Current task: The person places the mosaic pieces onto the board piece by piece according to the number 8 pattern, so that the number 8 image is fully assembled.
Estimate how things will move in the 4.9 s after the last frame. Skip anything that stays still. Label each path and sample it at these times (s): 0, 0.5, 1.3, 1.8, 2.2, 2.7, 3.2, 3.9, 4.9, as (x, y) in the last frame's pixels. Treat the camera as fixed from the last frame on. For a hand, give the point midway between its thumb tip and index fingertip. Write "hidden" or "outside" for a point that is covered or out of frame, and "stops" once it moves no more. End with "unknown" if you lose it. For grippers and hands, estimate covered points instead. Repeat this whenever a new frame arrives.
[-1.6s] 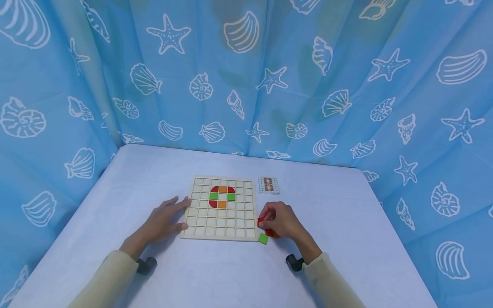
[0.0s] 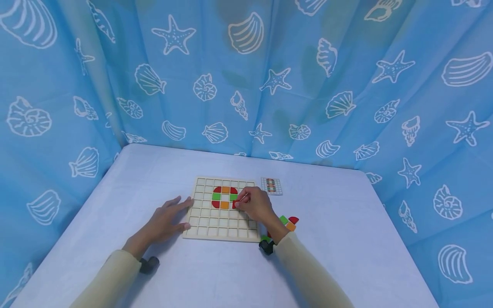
red quarter-circle tile: (272, 227) (272, 227) (272, 227) (272, 227) (272, 227) (272, 227) (272, 226) (271, 217) (237, 214)
right hand: (241, 201) (239, 202) (238, 204) (249, 201) (262, 204) (271, 213) (274, 223) (271, 215) (243, 207)

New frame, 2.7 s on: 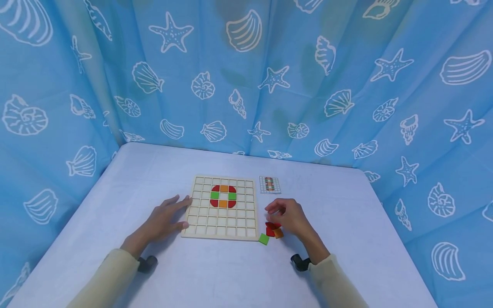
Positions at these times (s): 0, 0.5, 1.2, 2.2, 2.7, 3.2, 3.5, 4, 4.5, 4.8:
red quarter-circle tile: (270, 225) (270, 224) (269, 215) (235, 213) (220, 211) (213, 212) stops
right hand: (269, 211) (273, 221) (270, 213) (241, 206) (227, 205) (221, 207) (220, 208) (224, 211) (240, 211) (250, 211)

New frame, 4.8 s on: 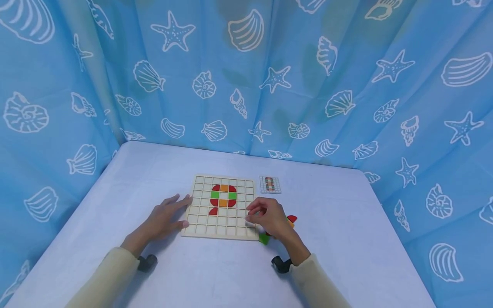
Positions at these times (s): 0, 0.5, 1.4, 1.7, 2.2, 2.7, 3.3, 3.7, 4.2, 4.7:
orange square tile: (291, 224) (290, 225) (288, 226) (289, 225) (290, 226) (287, 227) (266, 219) (249, 216) (231, 214) (224, 213)
right hand: (250, 211) (269, 212) (292, 220) (291, 220) (292, 223) (291, 221) (269, 215) (253, 211) (237, 209) (231, 208)

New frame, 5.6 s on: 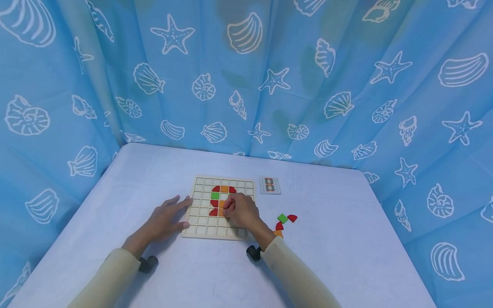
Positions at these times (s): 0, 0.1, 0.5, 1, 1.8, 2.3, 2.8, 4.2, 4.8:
red quarter-circle tile: (269, 232) (269, 232) (269, 232) (269, 232) (269, 232) (269, 231) (263, 226) (231, 212) (231, 213)
right hand: (229, 208) (228, 208) (230, 207) (249, 205) (272, 220) (270, 229) (266, 222) (236, 207) (234, 209)

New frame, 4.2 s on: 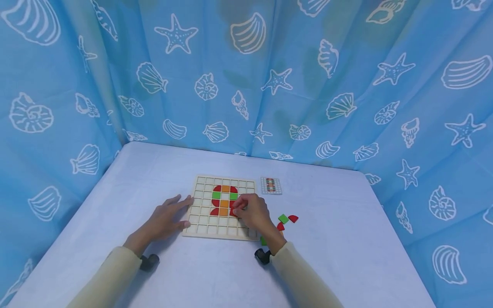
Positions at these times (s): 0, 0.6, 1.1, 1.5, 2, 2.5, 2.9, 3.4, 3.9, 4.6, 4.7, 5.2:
green square tile: (283, 219) (283, 219) (283, 219) (283, 219) (283, 218) (283, 218) (283, 218) (278, 217) (264, 212) (239, 214) (236, 214) (220, 220)
right hand: (237, 207) (236, 209) (242, 210) (258, 210) (280, 211) (286, 215) (286, 216) (282, 212) (267, 208) (244, 209) (241, 209) (226, 213)

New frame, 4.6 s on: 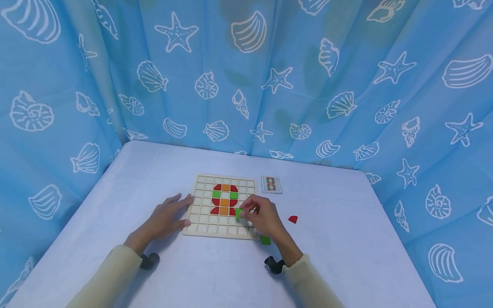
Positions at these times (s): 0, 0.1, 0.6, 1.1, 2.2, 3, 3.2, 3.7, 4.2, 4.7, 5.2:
green square tile: (240, 213) (236, 213) (220, 219) (213, 219) stops
green square tile: (266, 240) (266, 240) (266, 240) (266, 240) (266, 240) (264, 240) (261, 236) (243, 224) (233, 221) stops
right hand: (244, 208) (241, 208) (226, 212) (221, 214) (256, 221) (268, 234) (267, 230) (248, 218) (238, 214) (238, 217) (256, 216)

